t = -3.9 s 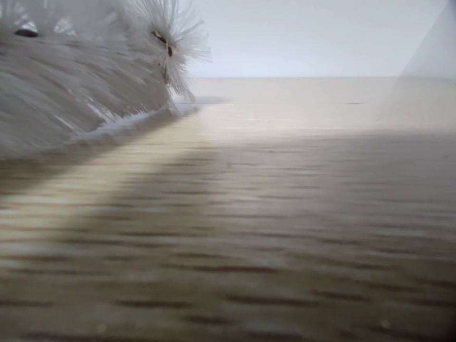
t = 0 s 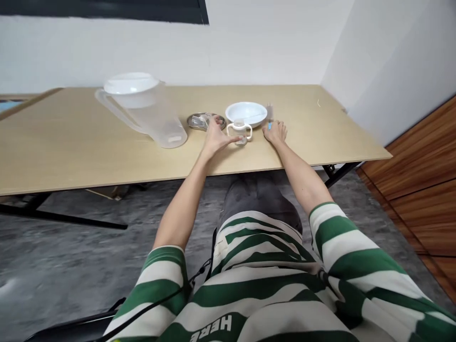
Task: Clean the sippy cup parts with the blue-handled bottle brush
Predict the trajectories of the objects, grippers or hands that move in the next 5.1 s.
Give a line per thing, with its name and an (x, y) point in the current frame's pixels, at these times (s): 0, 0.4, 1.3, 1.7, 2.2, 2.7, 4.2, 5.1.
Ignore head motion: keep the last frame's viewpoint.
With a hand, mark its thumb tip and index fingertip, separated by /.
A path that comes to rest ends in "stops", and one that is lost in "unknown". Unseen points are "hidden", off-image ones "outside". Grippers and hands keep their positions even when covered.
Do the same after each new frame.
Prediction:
blue-handled bottle brush: (270, 118) (298, 108) (269, 188) (270, 191) (273, 198) hidden (271, 207) (269, 200)
clear sippy cup with white handles: (239, 134) (232, 152) (213, 201) (215, 206) (219, 208) (224, 216) (224, 226) (211, 218)
right hand: (265, 128)/(274, 125) (294, 119)/(296, 118) (295, 202)/(284, 193) (297, 207)/(288, 201) (305, 217)/(299, 210) unknown

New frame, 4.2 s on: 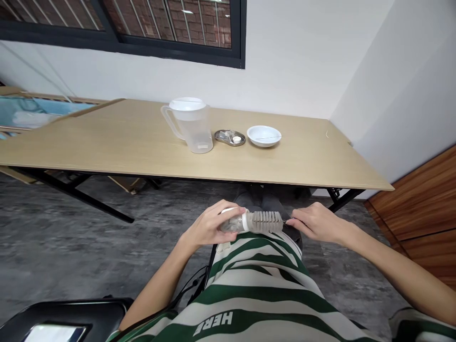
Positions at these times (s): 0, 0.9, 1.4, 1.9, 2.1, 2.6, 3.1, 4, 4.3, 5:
blue-handled bottle brush: (274, 221) (276, 214) (285, 213) (280, 220) (280, 223) (281, 226) (285, 232) (282, 232) (283, 233) (280, 220)
clear sippy cup with white handles: (234, 222) (226, 212) (217, 213) (227, 220) (231, 227) (232, 228) (233, 232) (227, 229) (232, 230) (218, 223)
left hand: (236, 229)/(246, 211) (235, 222)/(238, 206) (225, 223)/(221, 197) (236, 228)/(239, 208) (236, 231)/(243, 214) (237, 231)/(243, 215) (238, 242)/(245, 218) (234, 240)/(237, 220) (238, 242)/(241, 224) (232, 233)/(226, 210)
right hand: (289, 221)/(301, 225) (291, 218)/(304, 224) (305, 213)/(315, 217) (295, 220)/(309, 222) (294, 222)/(307, 224) (295, 227)/(311, 240) (300, 233)/(317, 235) (296, 235)/(313, 241) (296, 235)/(312, 243) (297, 224)/(314, 230)

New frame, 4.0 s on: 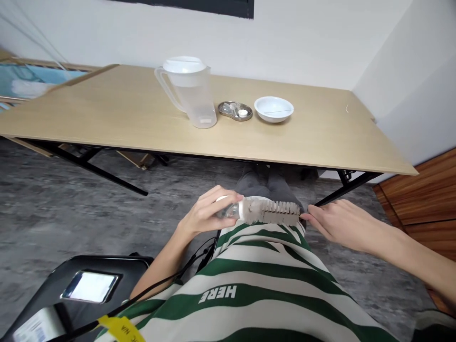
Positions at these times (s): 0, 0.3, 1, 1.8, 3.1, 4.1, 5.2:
blue-handled bottle brush: (288, 213) (289, 214) (288, 202) (284, 207) (277, 211) (281, 208) (284, 204)
clear sippy cup with white handles: (232, 208) (237, 208) (222, 202) (228, 202) (241, 210) (241, 208) (242, 204)
left hand: (238, 218)/(242, 200) (242, 220)/(246, 203) (236, 211)/(230, 188) (239, 213)/(235, 194) (243, 216)/(252, 205) (243, 215)/(252, 195) (246, 215)/(253, 187)
right hand: (304, 217)/(321, 223) (303, 217)/(319, 226) (307, 207)/(324, 214) (302, 208)/(322, 217) (294, 212)/(309, 218) (296, 207)/(312, 211) (298, 204)/(316, 209)

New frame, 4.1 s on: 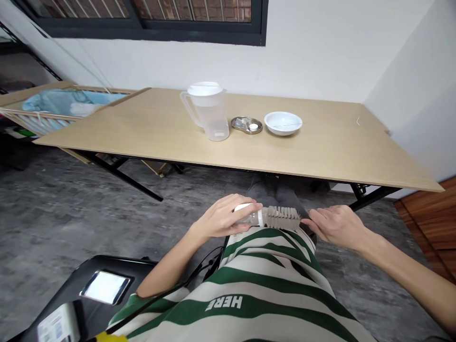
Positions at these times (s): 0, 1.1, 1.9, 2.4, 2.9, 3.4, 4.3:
blue-handled bottle brush: (289, 219) (292, 216) (288, 215) (291, 216) (290, 214) stops
clear sippy cup with white handles: (250, 218) (250, 214) (247, 214) (249, 214) (251, 212) (250, 207) (248, 208)
left hand: (252, 225)/(261, 205) (254, 225)/(262, 197) (249, 221)/(257, 208) (253, 227)/(261, 198) (254, 221)/(263, 199) (255, 220)/(261, 193) (252, 223)/(261, 193)

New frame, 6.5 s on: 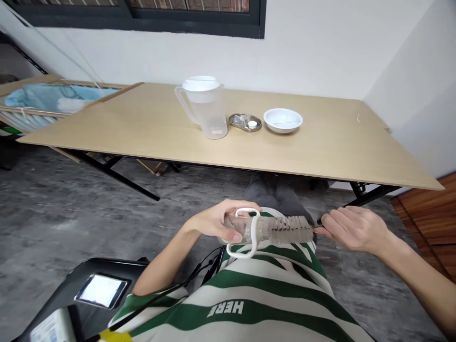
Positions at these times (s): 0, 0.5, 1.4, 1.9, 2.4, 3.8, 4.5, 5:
blue-handled bottle brush: (299, 229) (319, 204) (337, 144) (334, 142) (337, 141) (332, 141) stops
clear sippy cup with white handles: (244, 230) (211, 198) (246, 140) (254, 138) (255, 137) (251, 137) stops
clear spout with weighted straw: (244, 121) (244, 121) (244, 121) (244, 121) (244, 121) (237, 124) (243, 109) (245, 108)
left hand: (241, 244)/(261, 217) (200, 200)/(218, 175) (256, 144)/(241, 135) (263, 144)/(248, 131) (261, 146)/(247, 132) (242, 114)/(242, 118) (240, 90)/(237, 91) (247, 88)/(247, 87)
right hand: (315, 228)/(337, 232) (333, 212)/(340, 225) (339, 152)/(339, 153) (335, 150)/(337, 150) (344, 141)/(351, 142) (276, 129)/(279, 139) (275, 131)/(282, 139) (276, 132)/(284, 137)

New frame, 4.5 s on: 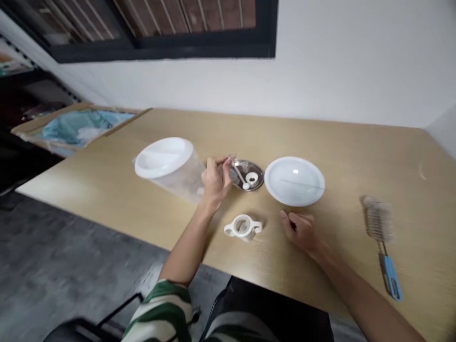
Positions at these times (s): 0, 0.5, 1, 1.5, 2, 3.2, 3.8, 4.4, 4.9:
clear sippy cup with white handles: (243, 228) (243, 228) (243, 228) (243, 228) (243, 228) (243, 229) (245, 225) (256, 219) (261, 219)
clear spout with weighted straw: (238, 172) (232, 195) (249, 200) (240, 199) (245, 208) (242, 223) (248, 220) (257, 213) (262, 213)
left hand: (228, 161)/(225, 159) (229, 184)/(229, 180) (244, 191)/(251, 188) (238, 190)/(245, 187) (247, 197)/(256, 196) (240, 233)/(254, 222) (246, 231)/(258, 220) (259, 221)/(264, 210) (265, 220)/(270, 209)
right hand: (283, 215)/(292, 231) (284, 216)/(295, 232) (284, 217)/(296, 234) (283, 218)/(295, 234) (282, 220)/(293, 235) (278, 224)/(289, 239) (283, 220)/(291, 235) stops

